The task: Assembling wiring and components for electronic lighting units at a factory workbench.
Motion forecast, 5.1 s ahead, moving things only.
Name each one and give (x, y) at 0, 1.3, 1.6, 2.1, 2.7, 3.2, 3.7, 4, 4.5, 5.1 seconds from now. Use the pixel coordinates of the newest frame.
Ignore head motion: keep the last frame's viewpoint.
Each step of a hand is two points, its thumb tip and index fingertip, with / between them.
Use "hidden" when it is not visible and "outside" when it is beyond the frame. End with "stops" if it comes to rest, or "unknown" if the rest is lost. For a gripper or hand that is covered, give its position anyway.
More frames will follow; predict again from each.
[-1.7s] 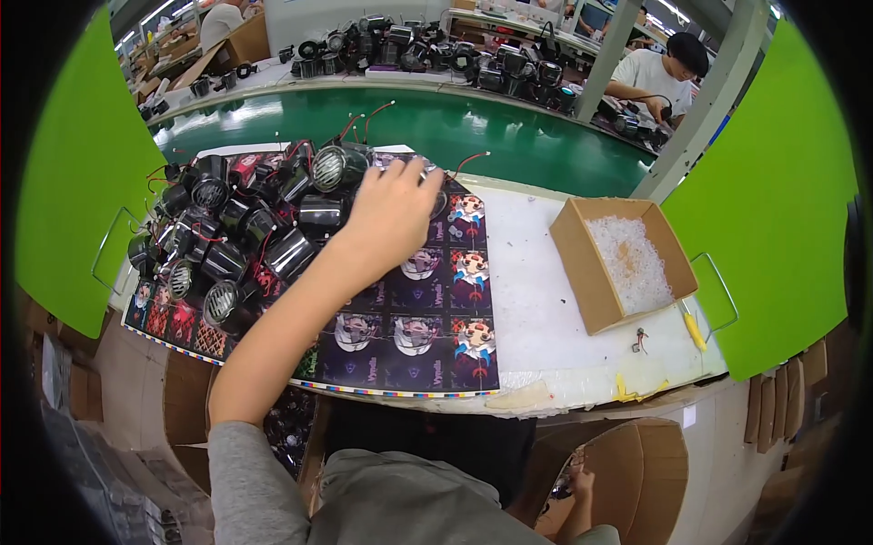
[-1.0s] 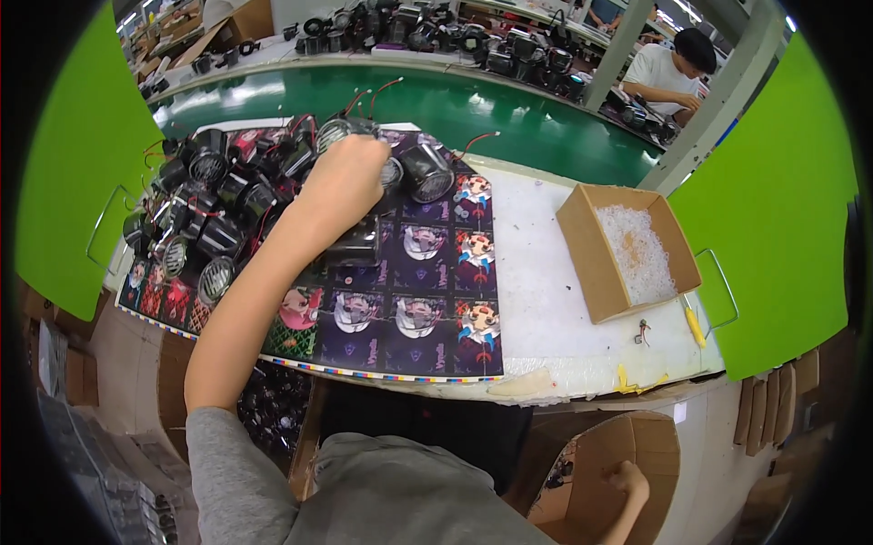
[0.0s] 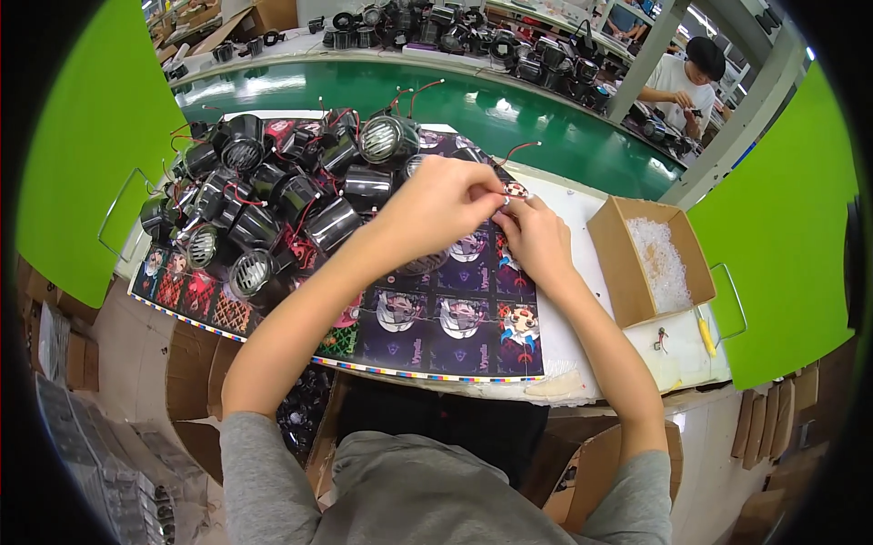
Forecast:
black cylindrical lamp with red wires: (423, 258) (455, 263) (452, 262) (468, 262) (519, 282) (516, 267) (515, 267) (516, 267) (519, 267) (518, 259)
small blue-handled pick tool: hidden (564, 239) (561, 242) (583, 234) hidden hidden hidden hidden hidden hidden
left hand: (496, 196)/(493, 191) (524, 191)/(525, 190) (525, 194)/(525, 194) (517, 222)/(526, 208) (537, 253)/(545, 252) (526, 232)/(530, 222) (520, 224)/(524, 204) (524, 229)/(531, 217) (526, 230)/(527, 227) (519, 223)/(524, 215)
right hand: (502, 217)/(508, 213) (550, 184)/(543, 179) (541, 190)/(533, 184) (567, 179)/(562, 179) (591, 172)/(586, 177) (549, 200)/(546, 190) (531, 226)/(525, 216) (532, 228)/(525, 217) (529, 229)/(528, 223) (555, 224)/(541, 206)

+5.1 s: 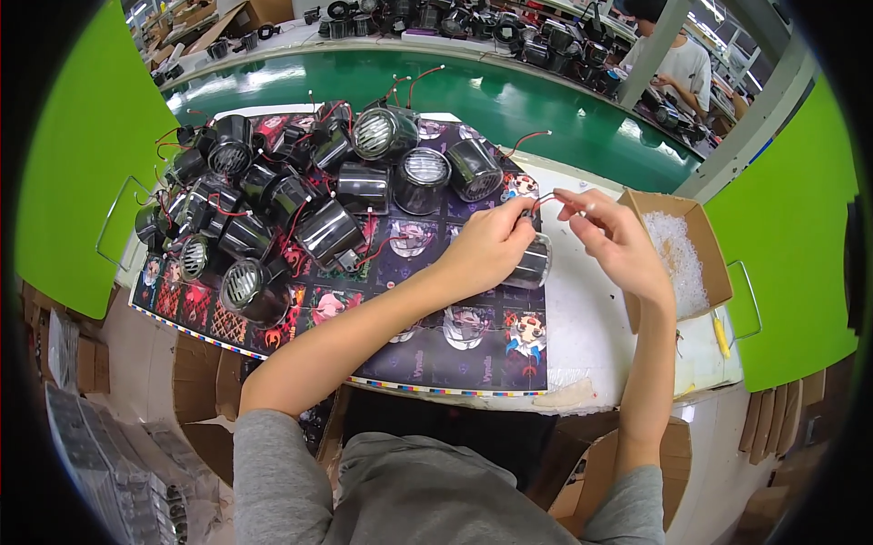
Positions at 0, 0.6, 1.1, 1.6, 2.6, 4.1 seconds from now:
black cylindrical lamp with red wires: (528, 260) (530, 249) (533, 253) (535, 251) (534, 254) (516, 302)
left hand: (528, 221)/(533, 211) (524, 220)/(523, 197) (531, 228)/(530, 207) (526, 221)/(527, 194) (530, 227)/(532, 205) (519, 244)/(529, 236)
right hand: (567, 222)/(552, 202) (549, 225)/(540, 208) (560, 217)/(554, 199) (551, 224)/(544, 213) (555, 220)/(552, 204) (546, 204)/(551, 202)

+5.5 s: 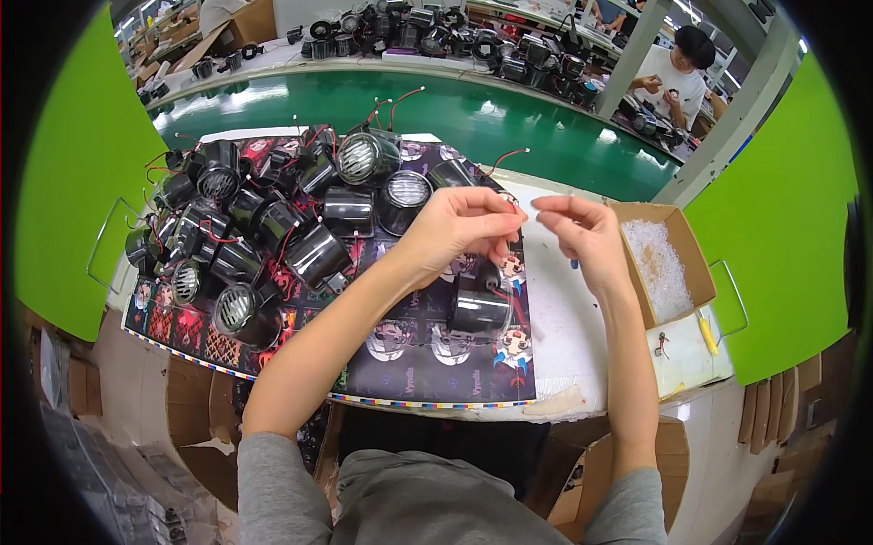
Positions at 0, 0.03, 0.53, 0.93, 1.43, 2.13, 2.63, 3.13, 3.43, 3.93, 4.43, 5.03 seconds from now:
black cylindrical lamp with red wires: (480, 305) (480, 303) (484, 304) (485, 307) (483, 306) (519, 289) (504, 288) (506, 289) (503, 292) (503, 281) (511, 275) (511, 265)
left hand: (513, 219)/(519, 220) (513, 218)/(517, 219) (511, 230)/(507, 226) (511, 230)/(505, 230) (519, 236)/(521, 227) (538, 301)/(531, 268) (531, 269)/(531, 249) (531, 264)/(526, 248) (514, 238)/(518, 246) (506, 240)/(521, 234) (512, 240)/(519, 206) (503, 237)/(503, 209)
right hand: (545, 218)/(537, 210) (546, 215)/(538, 206) (529, 218)/(522, 202) (522, 222)/(518, 206) (534, 217)/(527, 205) (573, 206)/(565, 200) (572, 187)/(563, 190) (579, 183)/(568, 187) (576, 184)/(567, 185) (590, 187)/(581, 164) (543, 245)/(526, 219) (524, 240)/(515, 224)

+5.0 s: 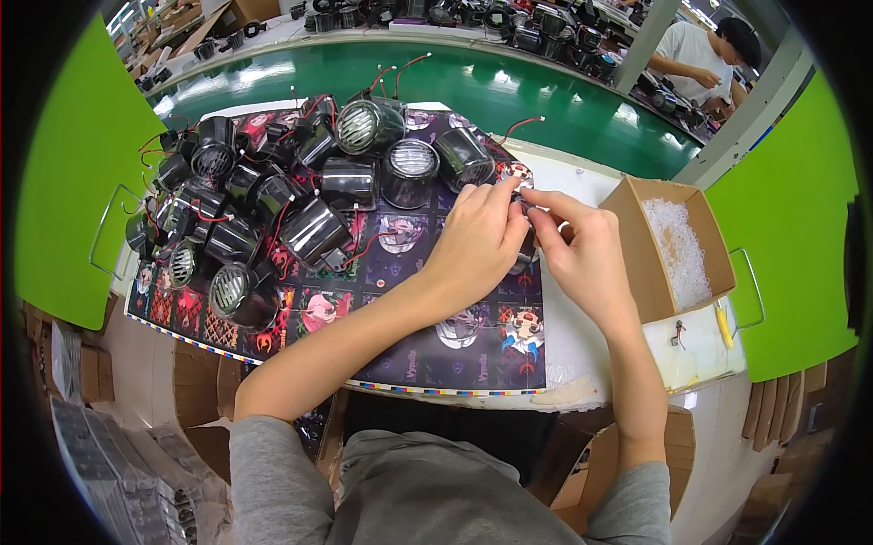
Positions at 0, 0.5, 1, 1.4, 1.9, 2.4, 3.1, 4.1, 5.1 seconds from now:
black cylindrical lamp with red wires: (524, 241) (522, 239) (518, 246) (513, 245) (512, 244) (509, 240) (571, 297) hidden hidden
black cylindrical lamp with red wires: (464, 158) (464, 158) (464, 158) (464, 158) (464, 158) (464, 158) (464, 158) (473, 143) (479, 178)
left hand: (515, 211)/(516, 180) (513, 211)/(519, 183) (514, 207)/(521, 185) (514, 191)/(523, 193) (513, 189)/(522, 197) (492, 185)/(503, 167) (470, 173)/(463, 136) (508, 164)/(502, 123) (517, 128)/(515, 125)
right hand: (538, 215)/(528, 197) (543, 213)/(534, 195) (538, 205)/(528, 194) (546, 191)/(527, 182) (538, 198)/(535, 192) (535, 206)/(542, 213) (626, 283)/(639, 281) (551, 448)/(548, 446) (633, 478)/(626, 471)

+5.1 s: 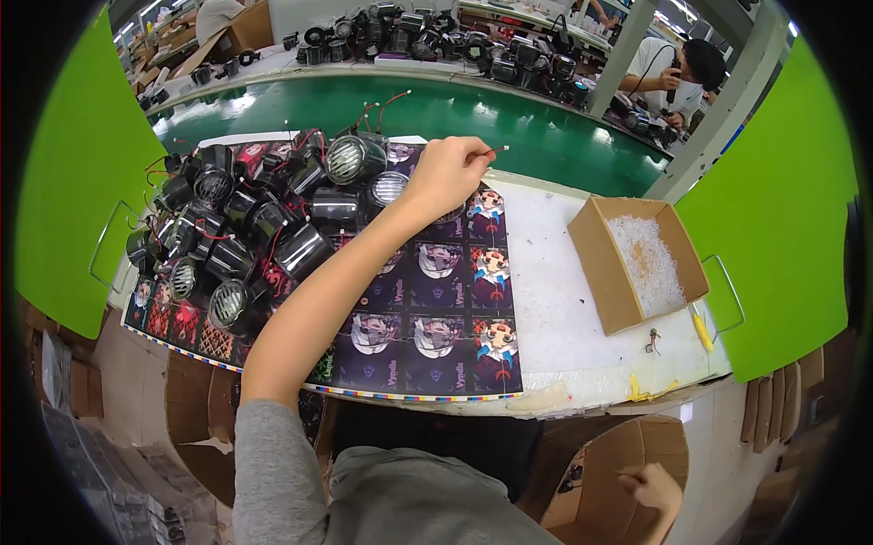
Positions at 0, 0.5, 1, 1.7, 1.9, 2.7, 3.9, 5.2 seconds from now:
black cylindrical lamp with red wires: (450, 204) (442, 214) (428, 209) hidden hidden hidden hidden (455, 244)
left hand: (487, 158)/(485, 155) (485, 159)/(481, 162) (458, 144)/(467, 148) (474, 238)/(473, 231) (473, 241)/(474, 233) (470, 262)/(475, 243) (462, 254)/(460, 243) (466, 249)/(479, 237)
right hand: (623, 484)/(616, 479) (520, 262)/(510, 258) (474, 227)/(486, 225) (489, 242)/(496, 218) (499, 245)/(509, 224) (498, 257)/(496, 232) (512, 251)/(520, 236) (504, 230)/(511, 211)

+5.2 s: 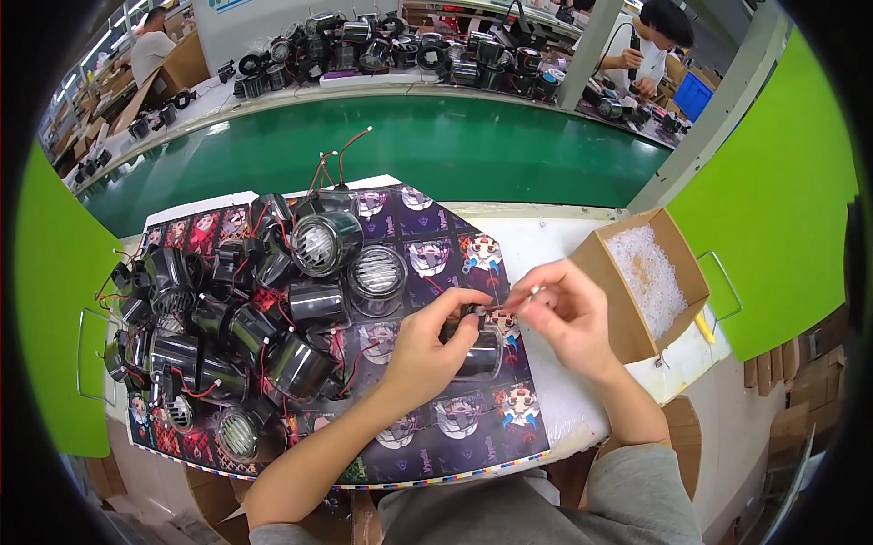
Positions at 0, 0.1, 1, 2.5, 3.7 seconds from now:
black cylindrical lamp with red wires: (476, 350) (473, 349) (484, 347) (467, 321) (460, 333)
left hand: (472, 317)/(483, 299) (470, 315)/(481, 297) (478, 337)/(472, 292) (461, 307)/(454, 267) (463, 319)/(461, 280)
right hand: (518, 304)/(522, 279) (504, 321)/(504, 291) (490, 328)/(485, 314) (512, 317)/(481, 276) (496, 329)/(467, 292)

